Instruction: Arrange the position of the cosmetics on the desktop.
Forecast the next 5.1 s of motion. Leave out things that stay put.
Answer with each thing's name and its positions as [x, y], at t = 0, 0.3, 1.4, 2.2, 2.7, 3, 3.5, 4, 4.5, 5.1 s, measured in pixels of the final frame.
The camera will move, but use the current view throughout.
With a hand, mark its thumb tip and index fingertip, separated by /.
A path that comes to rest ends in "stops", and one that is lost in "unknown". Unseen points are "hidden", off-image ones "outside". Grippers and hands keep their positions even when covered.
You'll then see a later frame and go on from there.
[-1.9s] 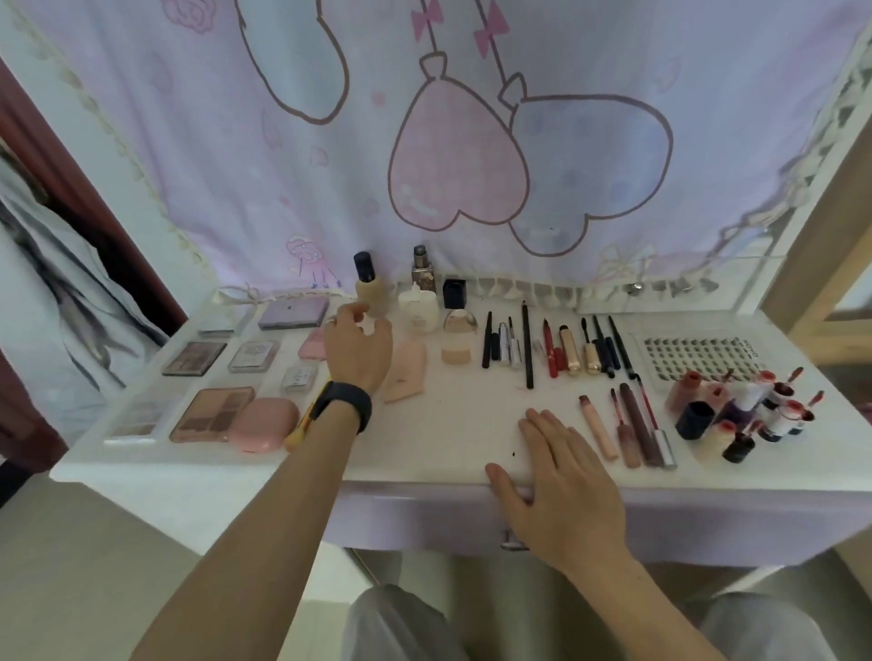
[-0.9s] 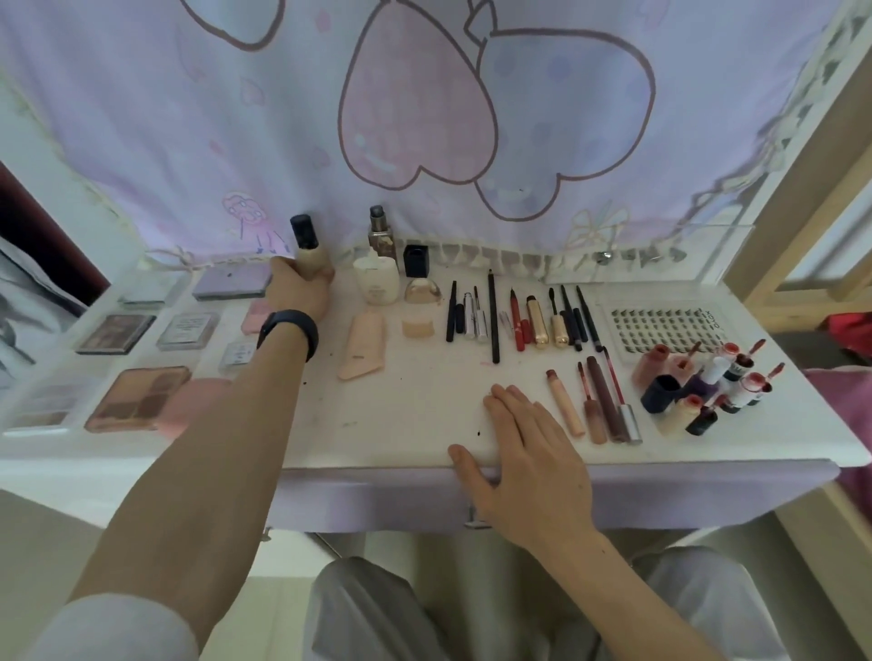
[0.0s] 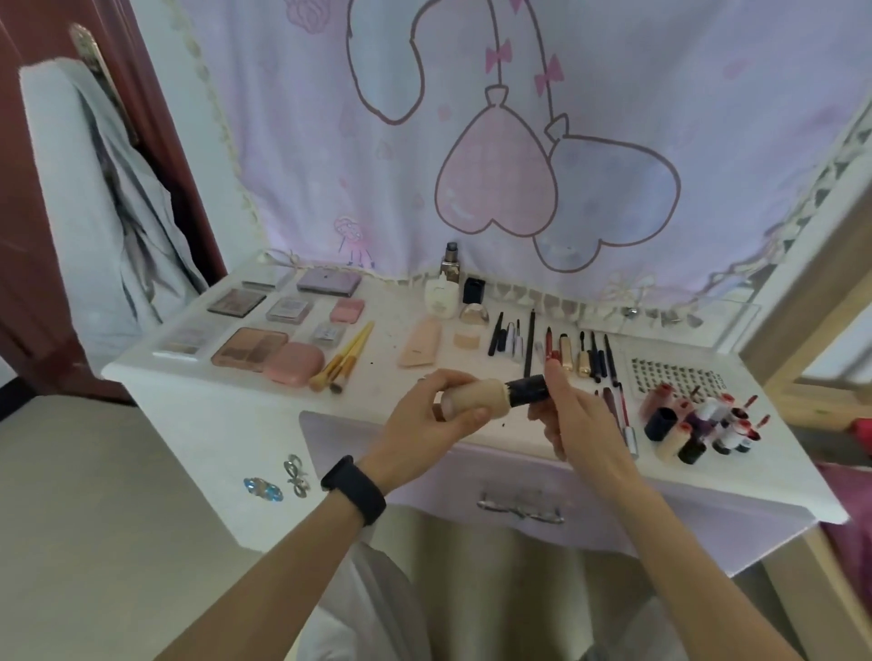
beige foundation bottle: [476, 399] [491, 412] [482, 420] [465, 422] [437, 416] [417, 406] [399, 385] [406, 360] [413, 363] [417, 361]
black foundation cap with applicator wand: [527, 391] [544, 404] [526, 412] [510, 413] [497, 397] [498, 386] [501, 379] [492, 367] [477, 355] [461, 371]
left hand: [489, 410]/[477, 383] [503, 410]/[494, 396] [469, 385]/[470, 421] [451, 388]/[454, 424] [426, 386]/[432, 415] [407, 376]/[416, 407] [394, 363]/[418, 374] [423, 370]/[409, 346] stops
right hand: [551, 360]/[528, 417] [548, 371]/[550, 432] [528, 412]/[527, 401] [510, 414]/[505, 399] [503, 409]/[496, 385] [505, 400]/[500, 375] [501, 399]/[509, 376] [489, 389]/[490, 361] [465, 369]/[478, 352] [453, 383]/[464, 371]

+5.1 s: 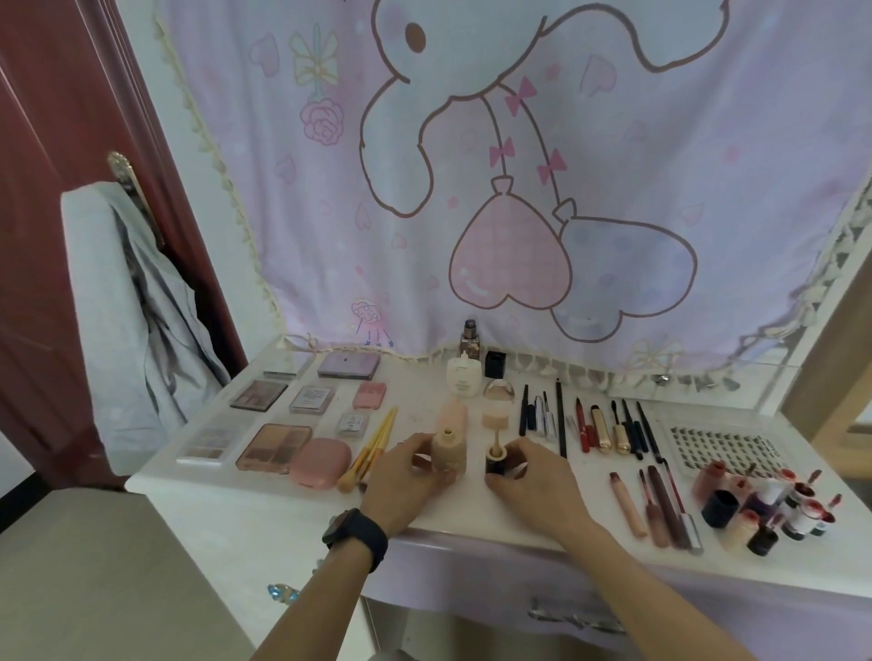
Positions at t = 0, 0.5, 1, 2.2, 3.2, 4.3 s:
rounded pink cushion compact with mirror: [320, 462] [320, 462] [320, 462] [325, 465] [319, 459] [581, 549]
left hand: [454, 467]/[445, 439] [455, 468]/[447, 441] [443, 476]/[433, 430] [334, 488]/[322, 455] [342, 463]/[300, 453] [615, 591]/[568, 499]
right hand: [488, 473]/[498, 458] [487, 475]/[500, 457] [490, 482]/[502, 448] [540, 565]/[572, 513] [541, 568]/[572, 511] [596, 554]/[571, 565]

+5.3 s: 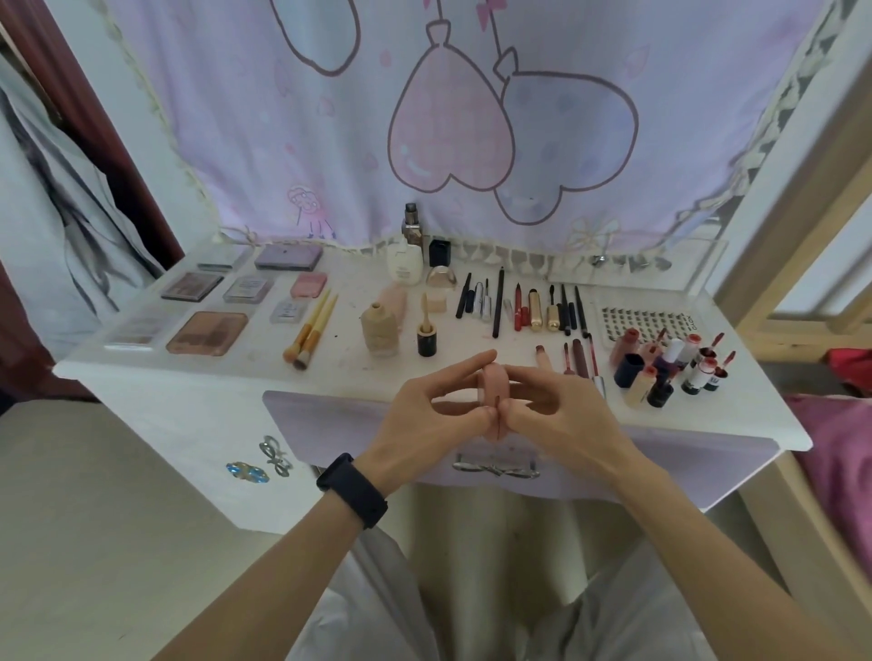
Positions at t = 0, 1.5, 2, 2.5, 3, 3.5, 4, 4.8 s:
rounded pink cushion compact with mirror: [495, 397] [332, 393] [269, 397] [200, 325] [233, 331] [232, 329] [224, 321] [224, 321]
left hand: [493, 412]/[494, 351] [358, 446]/[350, 348] [323, 449]/[320, 381] [274, 364]/[243, 336] [275, 355]/[231, 337] [272, 346]/[233, 338] [292, 277]/[276, 280] [306, 287]/[293, 294]
right hand: [502, 405]/[482, 366] [403, 358]/[382, 374] [353, 349]/[331, 372] [368, 415]/[372, 388] [371, 417]/[373, 385] [371, 420]/[372, 386] [332, 412]/[330, 375] [329, 412]/[328, 375]

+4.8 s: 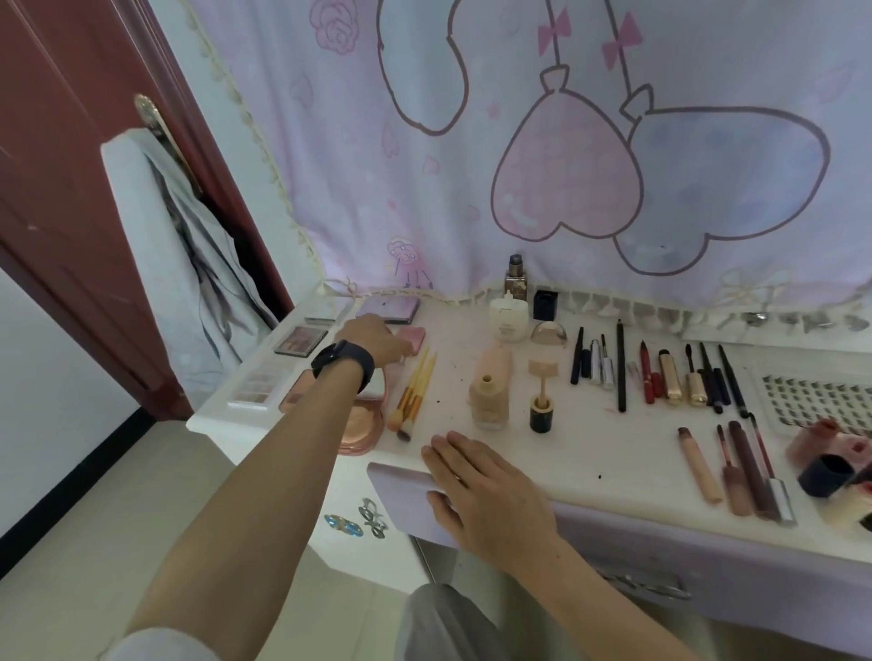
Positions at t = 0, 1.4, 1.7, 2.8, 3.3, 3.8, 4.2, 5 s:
small clear square powder case: hidden [474, 447] [470, 450] [417, 420] [397, 407] [353, 323] [382, 355] [393, 372]
left hand: [408, 348]/[395, 355] [465, 463]/[462, 416] [463, 482]/[454, 419] [435, 428]/[411, 361] [412, 412]/[384, 370] [374, 321]/[352, 324] [405, 351]/[380, 344] [403, 356]/[378, 348]
right hand: [435, 493]/[432, 449] [523, 451]/[516, 445] [527, 457]/[520, 445] [438, 385]/[437, 391] [434, 402]/[427, 385] [432, 497]/[427, 463] [436, 488]/[428, 456] [434, 489]/[426, 457]

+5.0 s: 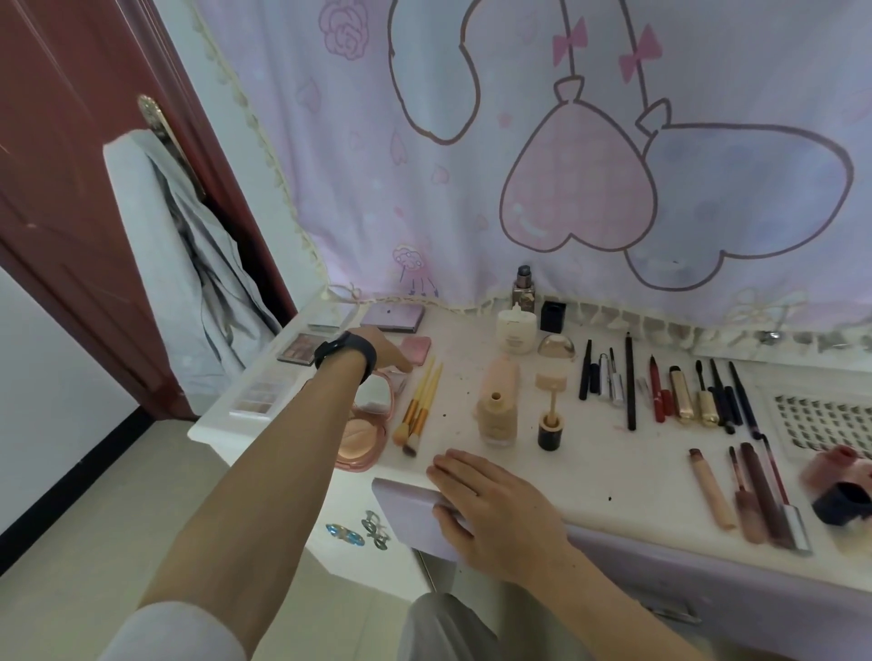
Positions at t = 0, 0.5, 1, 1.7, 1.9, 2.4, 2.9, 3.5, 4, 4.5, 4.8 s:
small pink blush case with clear lid: [416, 349] [416, 349] [371, 358] [280, 376] [282, 450] [317, 462] [320, 457] [564, 504] [625, 532] [640, 572] [659, 557]
left hand: [409, 368]/[383, 358] [427, 335]/[398, 329] [426, 344]/[414, 342] [297, 362]/[295, 366] [290, 439]/[292, 436] [318, 447]/[326, 440] [345, 445]/[339, 427] [578, 538]/[558, 455] [648, 569]/[619, 492] [651, 531]/[656, 546] [659, 545]/[638, 529]
right hand: [440, 507]/[432, 474] [440, 510]/[430, 476] [439, 509]/[429, 473] [409, 495]/[414, 463] [351, 482]/[373, 451] [362, 455]/[379, 440] [399, 461]/[400, 460] [603, 515]/[588, 509] [656, 564]/[633, 539] [645, 620]/[650, 562] [665, 588]/[660, 522]

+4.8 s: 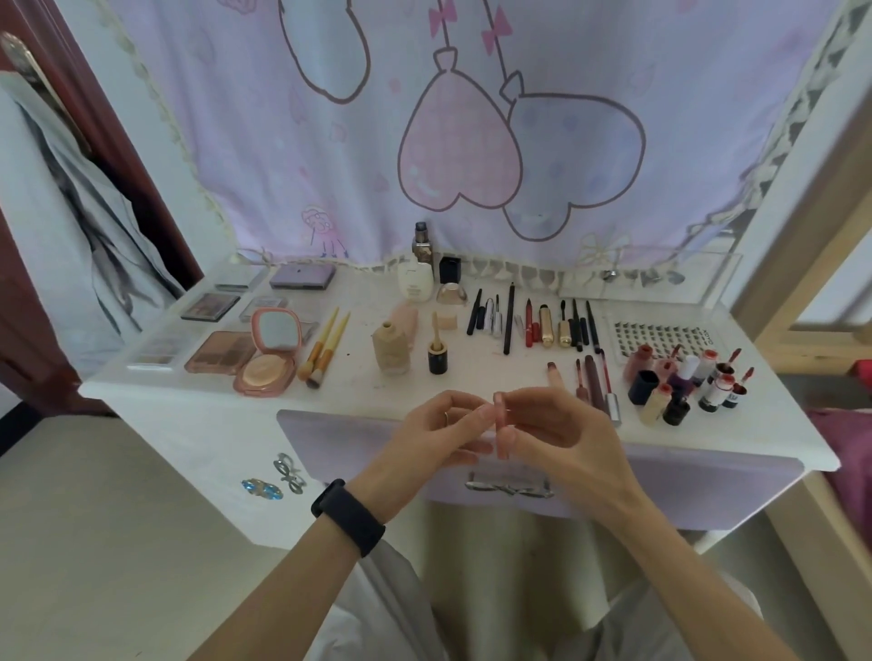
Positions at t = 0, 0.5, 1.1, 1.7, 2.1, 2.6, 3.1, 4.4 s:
small pink blush case with clear lid: [500, 421] [495, 413] [476, 402] [401, 425] [373, 430] [311, 416] [250, 277] [337, 288]
left hand: [496, 407]/[492, 410] [507, 430]/[493, 383] [470, 406]/[473, 374] [379, 442]/[399, 401] [385, 451]/[383, 395] [330, 431]/[323, 383] [272, 266]/[252, 267] [352, 280]/[320, 266]
right hand: [498, 436]/[502, 396] [510, 415]/[497, 391] [493, 402]/[481, 381] [451, 393]/[433, 397] [407, 396]/[388, 410] [357, 393]/[340, 391] [333, 427]/[348, 396] [338, 422]/[345, 384]

